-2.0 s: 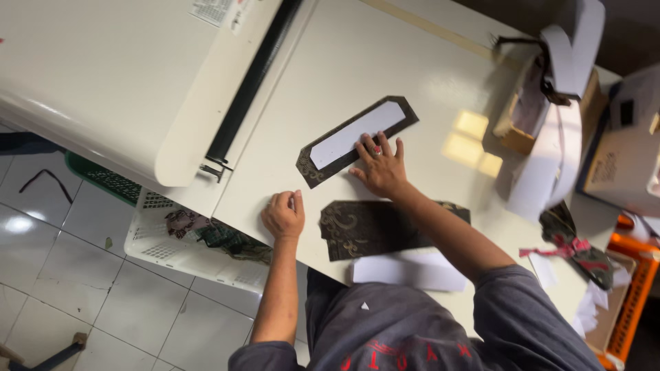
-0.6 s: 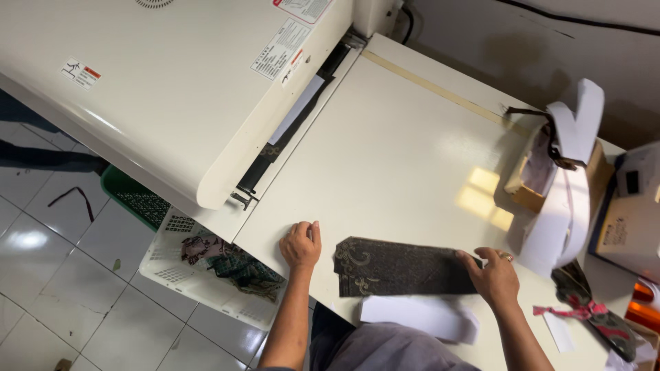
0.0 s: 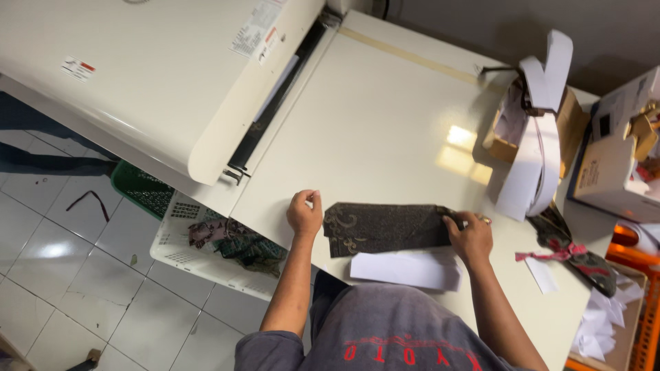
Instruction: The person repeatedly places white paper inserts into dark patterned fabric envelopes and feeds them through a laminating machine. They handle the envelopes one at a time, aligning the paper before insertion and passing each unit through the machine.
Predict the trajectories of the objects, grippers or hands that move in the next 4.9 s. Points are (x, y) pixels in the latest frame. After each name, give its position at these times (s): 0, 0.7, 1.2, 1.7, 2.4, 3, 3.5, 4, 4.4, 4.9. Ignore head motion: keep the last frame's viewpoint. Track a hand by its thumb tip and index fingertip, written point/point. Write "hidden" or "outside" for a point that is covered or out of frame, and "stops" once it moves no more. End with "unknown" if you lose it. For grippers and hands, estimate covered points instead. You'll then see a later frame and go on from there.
dark patterned fabric piece: (390, 229) (400, 221) (399, 220) (401, 207) (376, 164) (374, 165) (369, 162) stops
white paper insert: (404, 270) (404, 270) (404, 270) (404, 270) (404, 270) (404, 270) (398, 265) (400, 262) (379, 219) (357, 178)
left hand: (317, 191)/(314, 193) (364, 218)/(361, 215) (367, 221)/(363, 216) (388, 229)/(382, 191) (350, 177)/(341, 155) (362, 199)/(352, 179) (364, 215)/(355, 201) (381, 281)/(379, 240) (343, 220)/(340, 217) (338, 175)/(339, 174)
right hand: (445, 219)/(456, 217) (454, 222)/(458, 220) (443, 220)/(454, 229) (427, 233)/(427, 226) (427, 179)/(423, 169) (392, 203)/(415, 185) (399, 273)/(404, 255) (409, 271)/(408, 265) (419, 237)/(422, 236) (374, 191)/(375, 171)

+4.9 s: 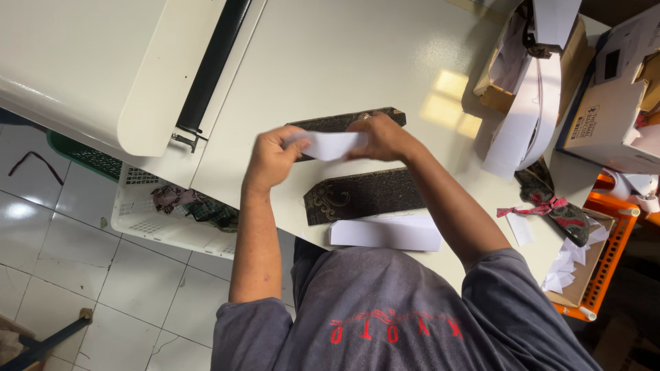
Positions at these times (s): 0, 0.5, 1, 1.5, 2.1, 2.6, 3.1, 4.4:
dark patterned fabric piece: (340, 124) (340, 124) (340, 124) (340, 124) (340, 124) (335, 144) stops
white paper insert: (330, 145) (337, 130) (330, 121) (336, 137) (338, 141) (335, 141) (338, 139) (342, 144)
left hand: (308, 142)/(308, 140) (298, 130)/(292, 136) (295, 133)/(290, 140) (299, 134)/(290, 139) (299, 144)/(291, 146) (295, 142)/(286, 141) (296, 143)/(285, 143) (301, 143)/(285, 145)
right hand: (349, 156)/(350, 131) (368, 122)/(383, 112) (366, 113)/(375, 118) (381, 136)/(386, 139) (380, 148)/(394, 149) (376, 138)/(391, 145) (349, 173)/(352, 160) (379, 148)/(403, 140)

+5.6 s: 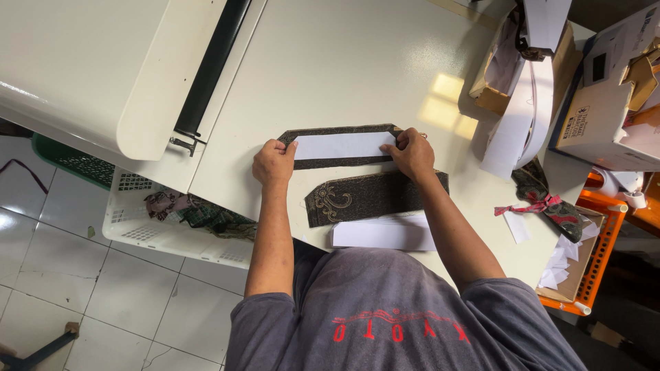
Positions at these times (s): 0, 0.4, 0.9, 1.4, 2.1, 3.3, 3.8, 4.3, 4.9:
dark patterned fabric piece: (341, 146) (341, 146) (339, 141) (295, 64) (231, 30) (221, 42) hidden hidden hidden
white paper insert: (343, 145) (344, 144) (344, 138) (299, 60) (230, 23) hidden hidden hidden hidden
dark patterned fabric piece: (374, 197) (374, 197) (374, 197) (374, 197) (374, 197) (374, 187) (388, 190) (350, 138) (349, 138)
left hand: (295, 144)/(284, 151) (294, 145)/(285, 152) (265, 161)/(261, 169) (270, 158)/(265, 166) (270, 160)/(267, 169) (296, 173)/(289, 173) (356, 197)/(356, 180) (306, 147)/(285, 125) (371, 209)/(358, 187)
right hand: (382, 149)/(401, 143) (384, 147)/(401, 144) (321, 180)/(334, 151) (297, 103)/(303, 74) (242, 73)/(244, 45) (440, 178)/(443, 183) (453, 168)/(449, 161) (402, 134)/(409, 123) (389, 235)/(392, 229)

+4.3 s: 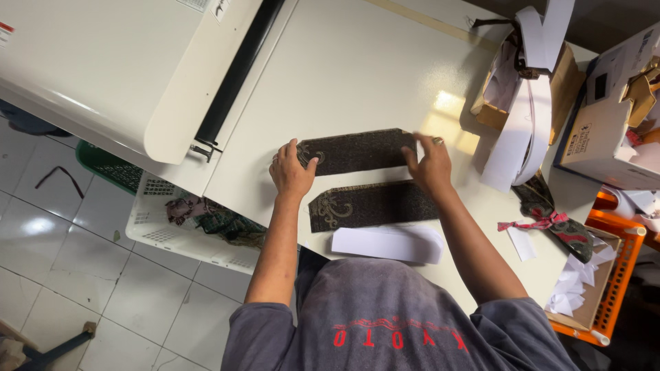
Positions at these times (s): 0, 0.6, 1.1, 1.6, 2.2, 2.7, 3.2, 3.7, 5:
dark patterned fabric piece: (356, 151) (354, 152) (354, 152) (354, 152) (354, 154) (354, 154) (352, 150) (303, 77) (245, 58)
white paper insert: (387, 243) (381, 241) (375, 223) (357, 157) (356, 152) (355, 152) (355, 150) (307, 75) (245, 43)
left hand: (314, 160)/(295, 139) (373, 220)/(361, 198) (352, 227)/(348, 219) (316, 159)/(308, 161) (314, 155)/(307, 159) (315, 156)/(307, 159) (276, 172)/(270, 177) stops
right hand: (406, 149)/(413, 139) (392, 247)/(396, 241) (407, 236)/(413, 225) (406, 153)/(409, 153) (401, 150)/(407, 149) (402, 150)/(410, 149) (337, 184)/(351, 158) (308, 114)/(315, 86) (433, 173)/(430, 176)

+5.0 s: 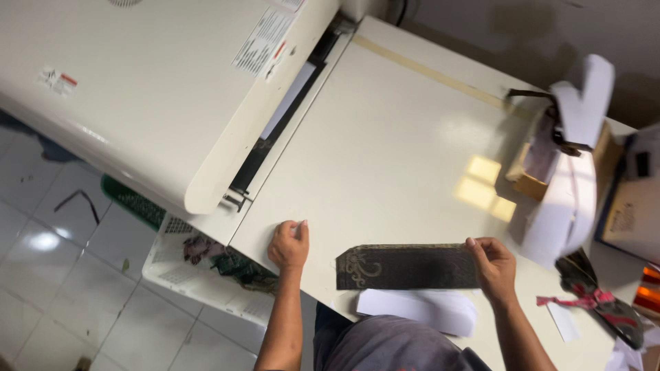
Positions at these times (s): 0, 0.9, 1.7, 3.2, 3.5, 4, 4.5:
left hand: (303, 222)/(296, 227) (448, 316)/(443, 302) (448, 316)/(441, 315) (415, 305)/(408, 309) (381, 309)/(379, 312) (329, 310)/(327, 308) (348, 330)/(346, 323)
right hand: (470, 240)/(466, 243) (500, 267)/(475, 294) (485, 281)/(453, 298) (411, 367)/(412, 334) (411, 368)/(407, 336) outside/(400, 341) outside/(403, 356)

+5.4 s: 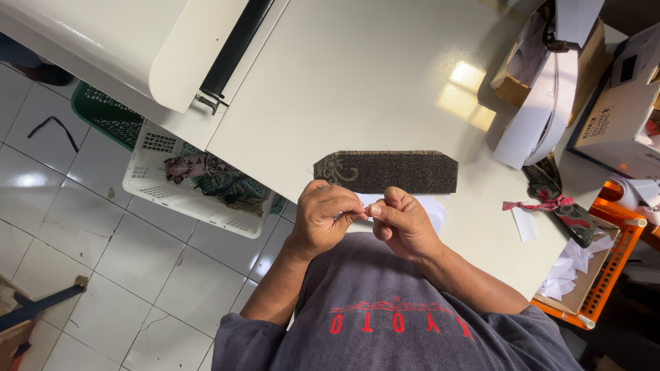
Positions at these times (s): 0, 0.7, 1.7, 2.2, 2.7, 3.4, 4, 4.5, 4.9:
left hand: (369, 213)/(362, 212) (369, 215)/(357, 214) (364, 218)/(355, 216) (359, 215)/(350, 216) (353, 214)/(348, 218) (345, 214)/(341, 219) (332, 218)/(330, 219) (313, 222)/(313, 231) (317, 226)/(321, 237)
right hand: (378, 205)/(397, 207) (374, 209)/(396, 211) (374, 211)/(394, 213) (371, 210)/(390, 215) (368, 210)/(388, 215) (364, 209)/(384, 218) (358, 210)/(378, 216) (350, 219)/(346, 210) (368, 213)/(366, 207)

